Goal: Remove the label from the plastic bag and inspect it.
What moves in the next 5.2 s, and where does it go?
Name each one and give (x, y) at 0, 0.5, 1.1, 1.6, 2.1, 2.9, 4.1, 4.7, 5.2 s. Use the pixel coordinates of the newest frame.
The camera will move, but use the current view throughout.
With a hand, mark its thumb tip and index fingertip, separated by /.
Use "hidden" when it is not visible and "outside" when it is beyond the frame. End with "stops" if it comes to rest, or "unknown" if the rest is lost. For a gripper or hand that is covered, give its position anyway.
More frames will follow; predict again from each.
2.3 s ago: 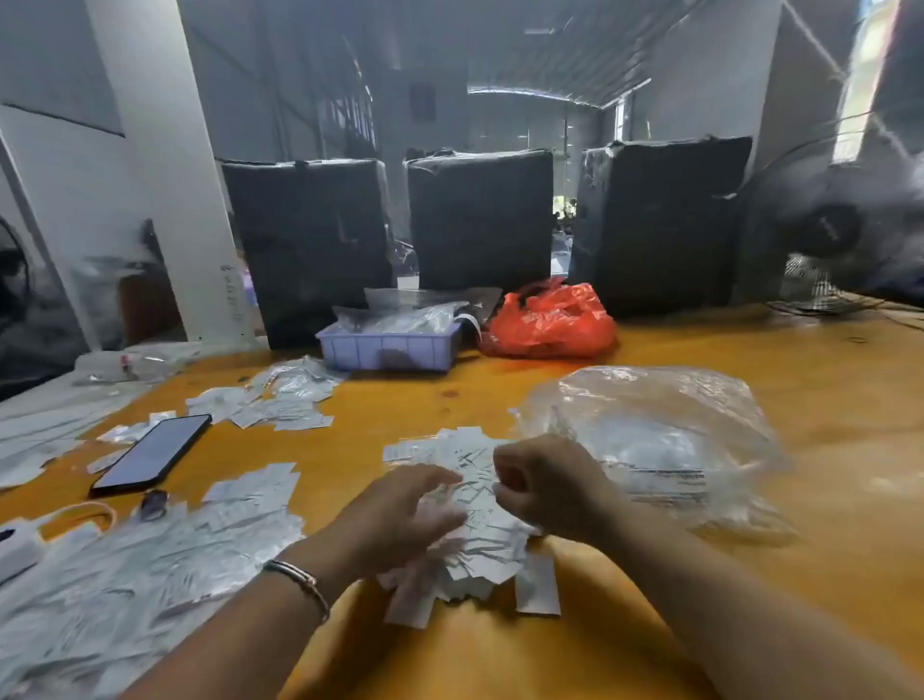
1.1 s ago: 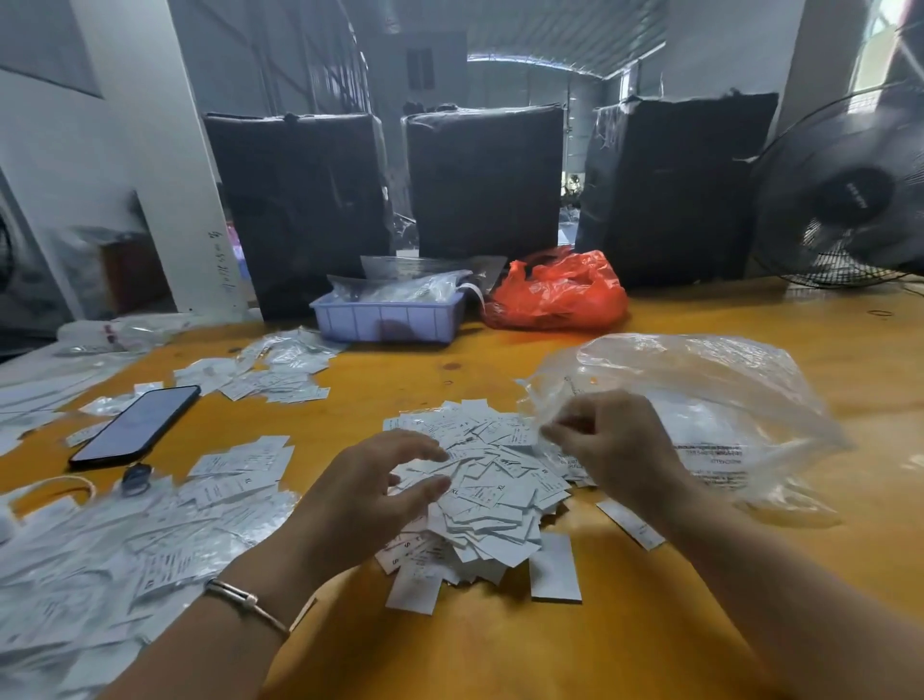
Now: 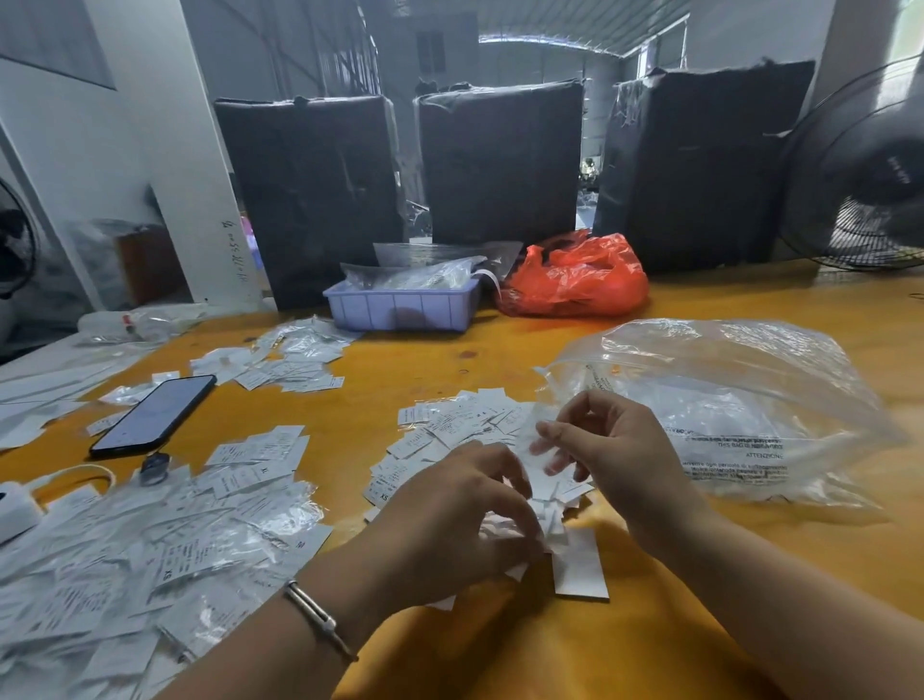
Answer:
white XXL size label: (546, 520) (453, 452) (502, 463) (511, 432) (549, 405) (522, 412) (496, 457) (467, 503) (370, 472)
small clear plastic sleeve: (541, 445) (537, 434) hidden hidden (477, 436) (481, 451) (481, 469) (467, 503) (370, 472)
left hand: (552, 548)/(551, 532) (443, 424)/(442, 432) (467, 425)/(473, 440) (502, 472)/(496, 463) (478, 447)/(461, 443) (483, 461)/(486, 450) (487, 459)/(484, 471) (489, 464)/(483, 470) (399, 421)/(402, 427)
right hand: (539, 424)/(557, 433) (529, 437)/(526, 385) (498, 468)/(481, 477) (507, 442)/(484, 448) (527, 427)/(524, 417) (536, 407)/(543, 430) (521, 440)/(518, 413) (507, 460)/(482, 446) (533, 473)/(516, 456)

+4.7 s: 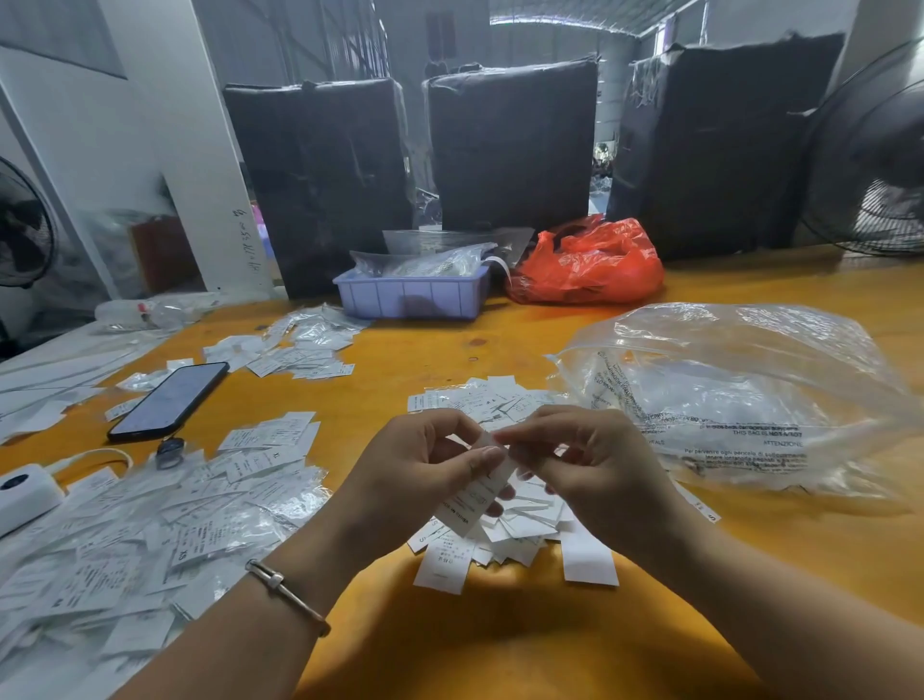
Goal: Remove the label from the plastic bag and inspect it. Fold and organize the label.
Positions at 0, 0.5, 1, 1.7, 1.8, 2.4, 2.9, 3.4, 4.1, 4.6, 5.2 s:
white XXL size label: (475, 489) (379, 458) (312, 514) hidden hidden hidden hidden hidden hidden hidden hidden
white XL size label: hidden hidden hidden hidden hidden (473, 443) (482, 451) (484, 452) (512, 463) (476, 416) (493, 446)
small clear plastic sleeve: (475, 489) (379, 458) (312, 514) hidden hidden hidden hidden hidden hidden hidden hidden
left hand: (498, 451)/(491, 457) (407, 407)/(411, 413) (353, 468)/(349, 470) (469, 402)/(462, 468) (483, 414)/(486, 465) (463, 453)/(480, 447) (473, 462)/(483, 457) (475, 461)/(488, 456) (514, 474)/(524, 448) (474, 430)/(486, 424) (489, 461)/(505, 442)
right hand: (516, 447)/(491, 433) (542, 461)/(525, 443) (507, 487)/(502, 470) (524, 434)/(527, 438) (513, 441)/(516, 447) (678, 406)/(660, 382) (674, 405)/(677, 391) (669, 383)/(652, 379) (542, 417)/(533, 409) (519, 433)/(507, 438) (517, 457)/(519, 458)

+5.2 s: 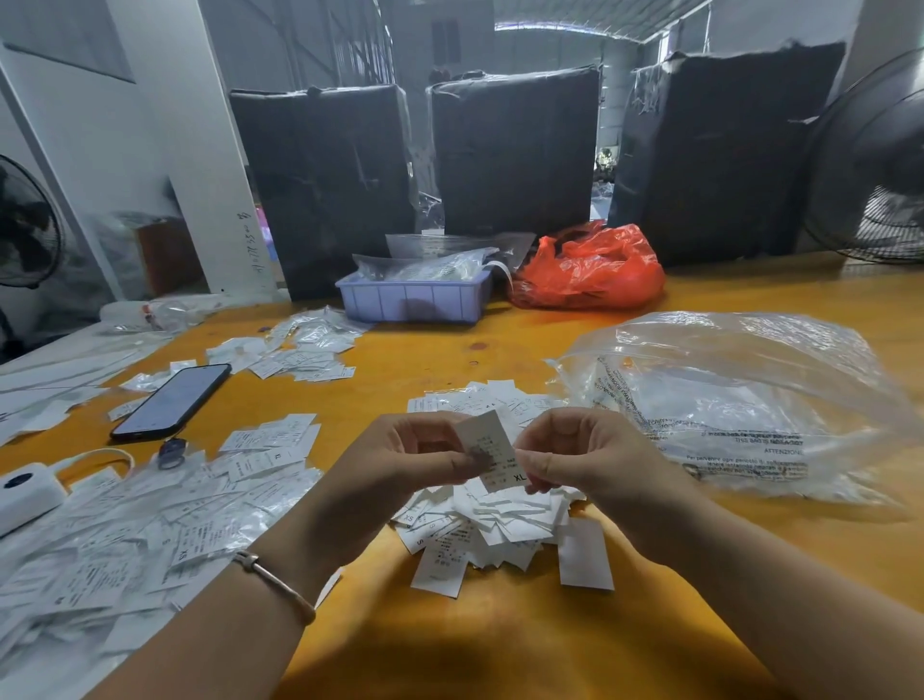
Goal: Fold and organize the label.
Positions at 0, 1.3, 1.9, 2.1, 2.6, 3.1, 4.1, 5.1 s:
white XL size label: (491, 450) (531, 440) (521, 457) (530, 446) (560, 380) (536, 405) (484, 441) (406, 471)
small clear plastic sleeve: hidden (480, 442) (501, 436) (492, 439) (499, 441) (495, 440) (478, 446) (406, 471)
left hand: (487, 465)/(503, 446) (497, 466)/(494, 459) (505, 455)/(493, 454) (492, 436)/(497, 445) (496, 462)/(488, 460) (497, 464)/(488, 458) (483, 443)/(481, 438) (413, 439)/(431, 441)
right hand: (515, 461)/(516, 462) (515, 436)/(510, 448) (502, 462)/(500, 463) (512, 446)/(511, 449) (549, 396)/(581, 304) (531, 417)/(533, 352) (500, 455)/(480, 391) (529, 461)/(517, 430)

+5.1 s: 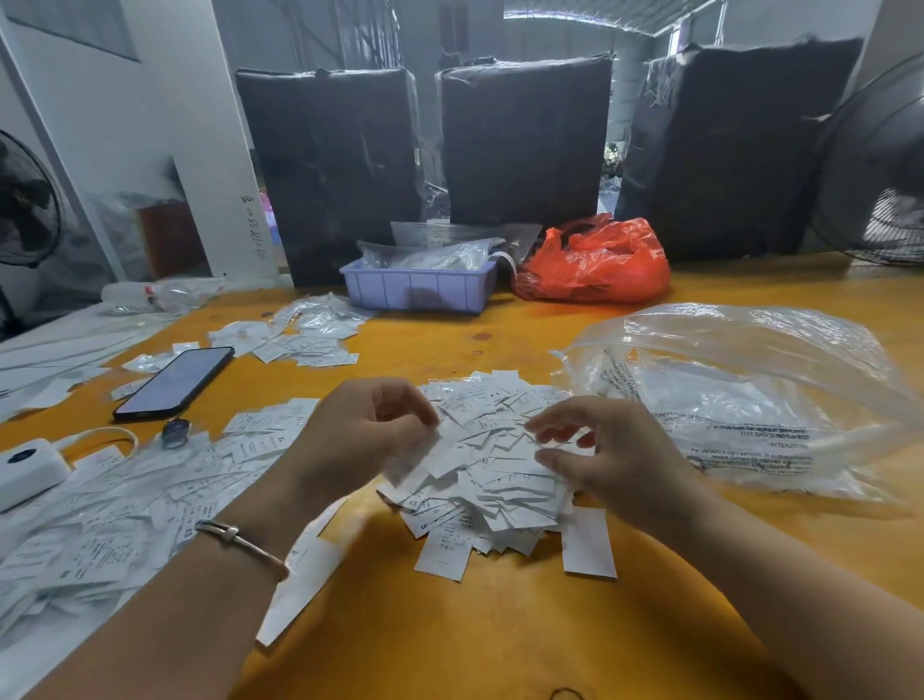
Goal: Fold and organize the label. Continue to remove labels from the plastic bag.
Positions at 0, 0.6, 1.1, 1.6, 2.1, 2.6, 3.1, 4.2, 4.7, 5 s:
white XL size label: (411, 456) (327, 501) hidden hidden hidden hidden hidden hidden hidden hidden
white S size label: hidden hidden hidden (524, 452) (547, 420) (485, 430) (490, 443) (502, 438) stops
white printed label: hidden hidden hidden (487, 473) (484, 497) stops
small clear plastic sleeve: (411, 456) (327, 501) hidden hidden hidden hidden hidden hidden hidden hidden
small clear plastic sleeve: hidden hidden hidden hidden hidden hidden hidden (546, 405) (536, 414) (517, 412)
left hand: (419, 425)/(438, 427) (332, 437)/(352, 439) (518, 494)/(522, 457) (498, 437)/(489, 451) (464, 447)/(450, 424) (474, 444)/(475, 447) (474, 450)/(488, 448) (495, 445)/(493, 446) (490, 433)/(496, 432) (491, 439)/(498, 437)
right hand: (534, 449)/(523, 418) (505, 482)/(504, 471) (507, 480)/(507, 476) (523, 432)/(524, 439) (559, 415)/(557, 407) (608, 374)/(602, 384) (685, 404)/(670, 405) (530, 428)/(533, 382) (540, 424)/(521, 383) (523, 425)/(530, 435)

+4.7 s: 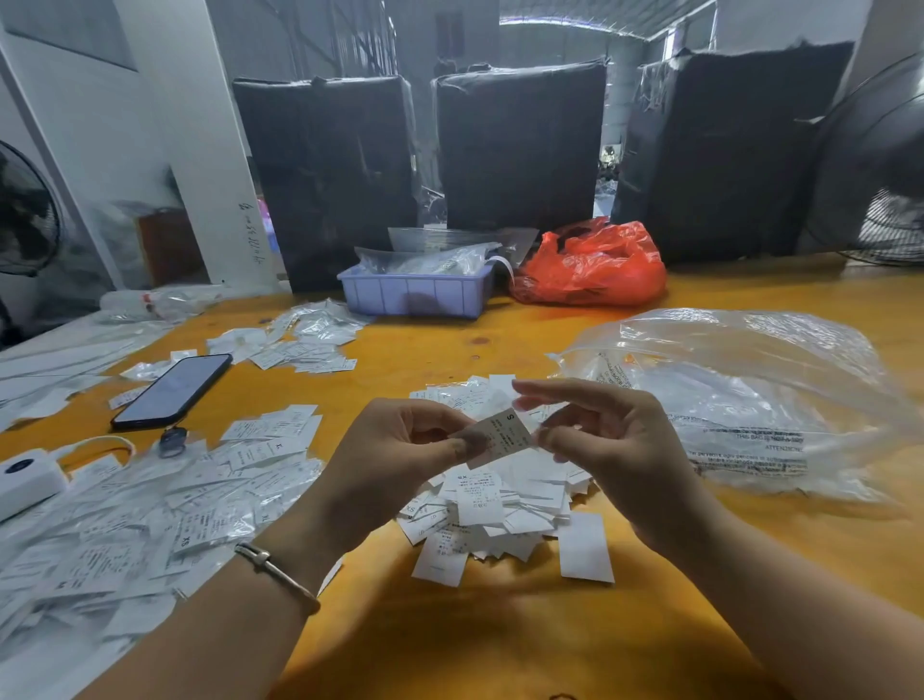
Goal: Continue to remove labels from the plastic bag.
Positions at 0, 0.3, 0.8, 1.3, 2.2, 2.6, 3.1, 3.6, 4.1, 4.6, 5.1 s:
white S size label: (492, 437) (498, 436) (569, 410) (532, 447) (529, 448) (541, 409) (548, 390) (541, 398) (525, 433) (499, 440) (459, 472)
small clear plastic sleeve: (531, 419) (512, 417) (482, 415) (492, 427) (495, 447) (495, 442) (495, 434) (494, 435) (491, 455) (490, 449) (459, 472)
left hand: (485, 438)/(491, 437) (486, 444)/(494, 442) (481, 441)/(458, 387) (500, 461)/(490, 390) (498, 490)/(501, 469) (498, 460)/(484, 462) (497, 457)/(479, 452) (496, 458)/(476, 448) (495, 462)/(489, 459) (494, 445)/(489, 453) (484, 443)/(483, 437)
right hand: (535, 429)/(516, 389) (519, 430)/(525, 440) (570, 403)/(547, 363) (516, 453)/(509, 455) (504, 457)/(509, 463) (527, 426)/(522, 395) (557, 383)/(554, 384) (553, 390)/(543, 385) (538, 413)/(523, 423) (531, 417)/(524, 404) (513, 441)/(499, 417)

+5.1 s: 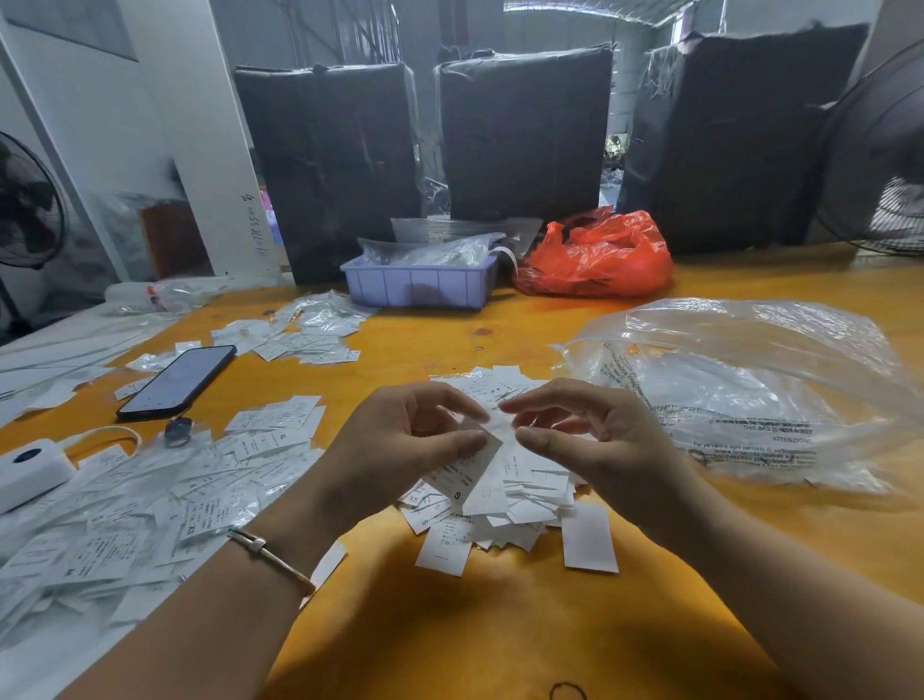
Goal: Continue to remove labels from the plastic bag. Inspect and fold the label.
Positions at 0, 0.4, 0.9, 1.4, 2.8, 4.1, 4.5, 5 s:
white S size label: (462, 462) (325, 496) hidden hidden hidden hidden hidden hidden
white printed label: hidden hidden (482, 504) (485, 431) (469, 434) (575, 393) (547, 390) (532, 413)
small clear plastic sleeve: (462, 462) (325, 496) hidden hidden hidden hidden hidden hidden
small clear plastic sleeve: hidden hidden hidden hidden hidden (504, 423) (491, 400) (500, 444)
left hand: (487, 433)/(486, 427) (360, 411)/(363, 436) (427, 418)/(412, 439) (471, 437)/(474, 452) (459, 428)/(460, 448) (499, 445)/(490, 444) (492, 439)/(470, 370) (500, 457)/(498, 462)
right hand: (517, 431)/(503, 407) (479, 527)/(467, 469) (491, 485)/(488, 489) (528, 425)/(529, 418) (655, 361)/(668, 374) (560, 393)/(585, 390) (548, 405)/(518, 399) (518, 418)/(515, 454)

